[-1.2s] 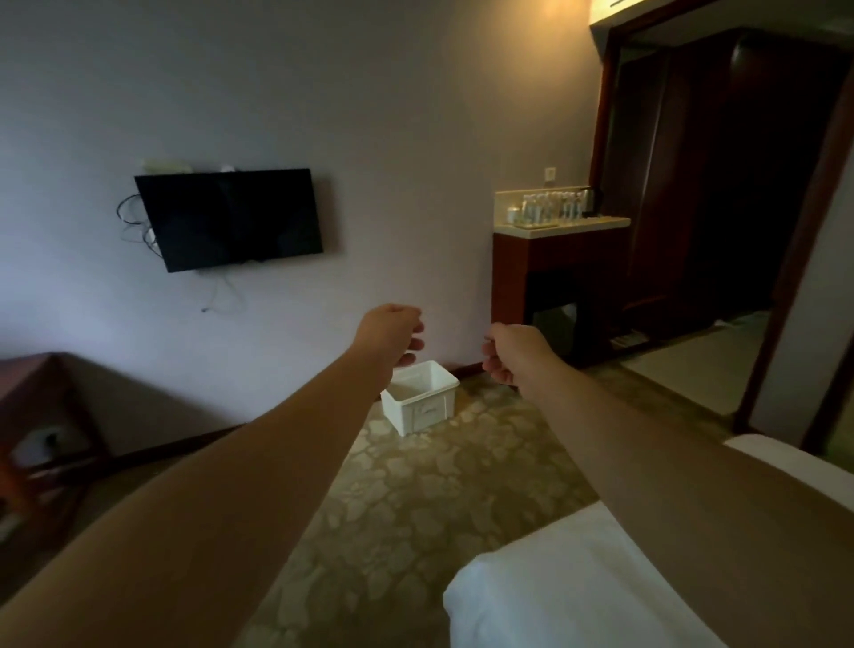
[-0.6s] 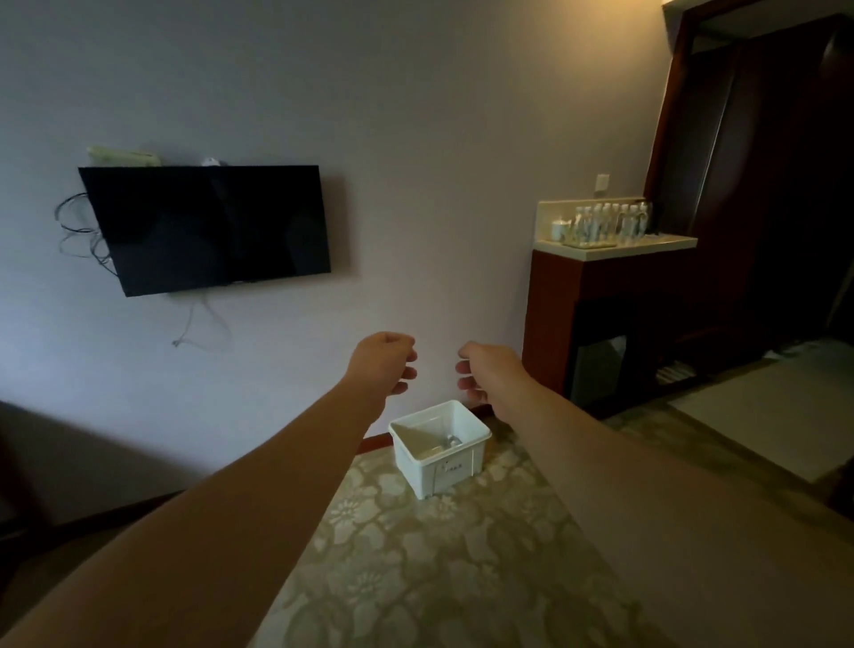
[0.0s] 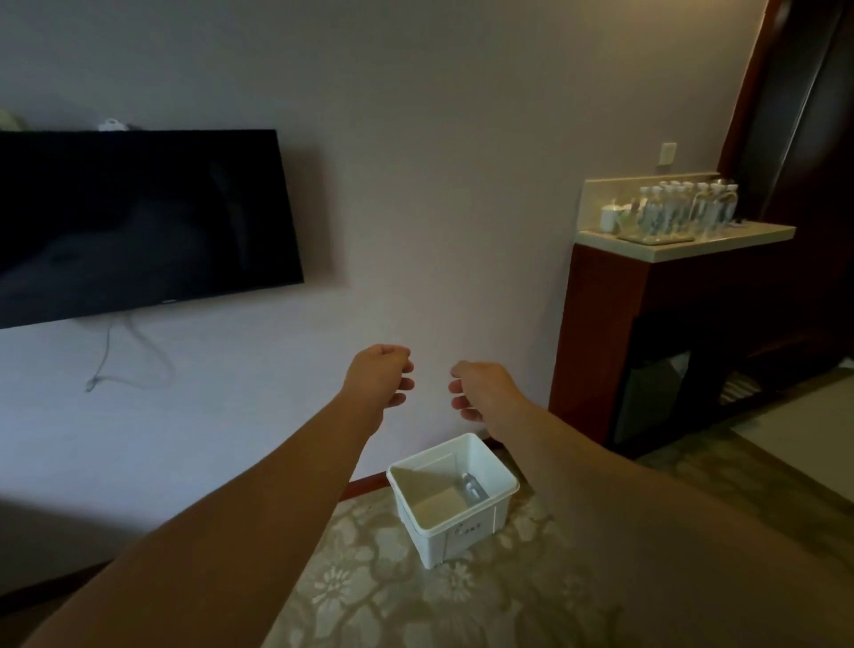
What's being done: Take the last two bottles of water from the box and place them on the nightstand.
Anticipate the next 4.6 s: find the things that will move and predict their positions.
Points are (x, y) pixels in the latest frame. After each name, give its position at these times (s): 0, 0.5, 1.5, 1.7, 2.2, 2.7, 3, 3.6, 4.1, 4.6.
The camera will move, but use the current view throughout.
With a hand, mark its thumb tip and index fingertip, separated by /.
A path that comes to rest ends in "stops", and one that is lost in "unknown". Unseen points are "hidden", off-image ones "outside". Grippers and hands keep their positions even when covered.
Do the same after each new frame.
clear water bottle with white cap: hidden hidden (447, 522) (447, 522) (450, 525) (442, 505) (443, 454) (485, 313) (556, 280) (820, 481)
clear water bottle with white cap: (472, 489) (472, 489) (472, 489) (472, 489) (471, 489) (468, 501) (468, 469) (516, 345) (609, 323) outside
left hand: (401, 350)/(409, 350) (409, 324)/(415, 326) (449, 439)/(451, 438) (451, 466)/(455, 465) (457, 536)/(453, 535) (449, 509)/(443, 510) (447, 457)/(447, 460) (498, 326)/(506, 328) (588, 286)/(609, 290) outside
right hand: (459, 370)/(453, 378) (450, 337)/(446, 342) (464, 444)/(461, 448) (466, 471)/(465, 478) (467, 482)/(475, 481) (460, 493)/(469, 495) (463, 460)/(469, 460) (508, 335)/(519, 335) (590, 304)/(621, 304) outside

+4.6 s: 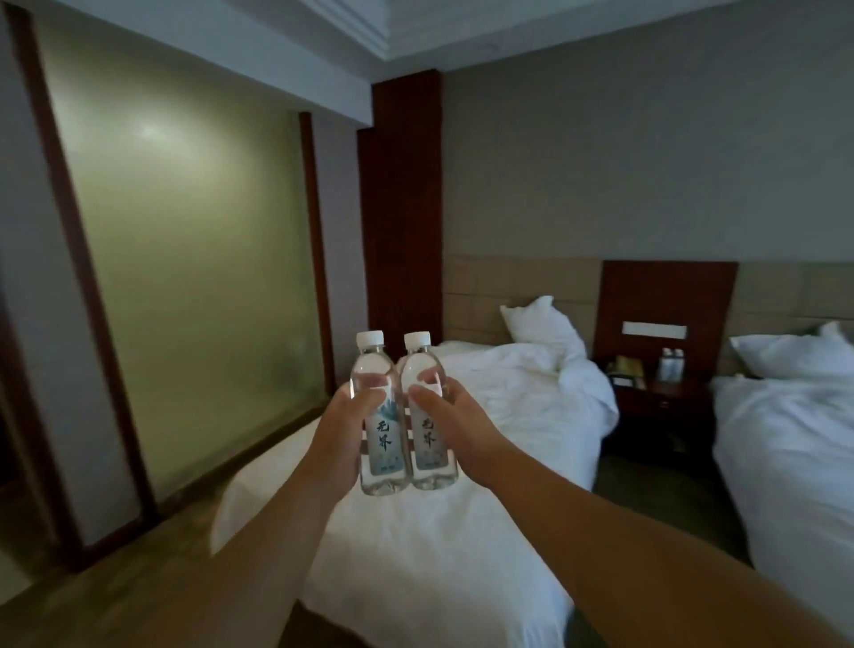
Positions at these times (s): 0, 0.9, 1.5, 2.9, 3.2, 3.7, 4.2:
clear water bottle with white cap: (379, 417) (666, 320) (712, 307) (683, 338) (674, 355) (671, 363) (671, 364)
clear water bottle with white cap: (427, 413) (699, 325) (740, 305) (695, 338) (685, 357) (681, 368) (682, 369)
left hand: (385, 391)/(394, 380) (682, 306)/(670, 298) (721, 301)/(712, 298) (687, 343)/(678, 339) (678, 361)/(669, 358) (674, 370)/(665, 365) (673, 370)/(665, 364)
right hand: (411, 386)/(415, 384) (689, 317)/(693, 309) (731, 302)/(733, 299) (691, 343)/(694, 338) (681, 362)/(687, 358) (679, 373)/(684, 369) (680, 374)/(684, 369)

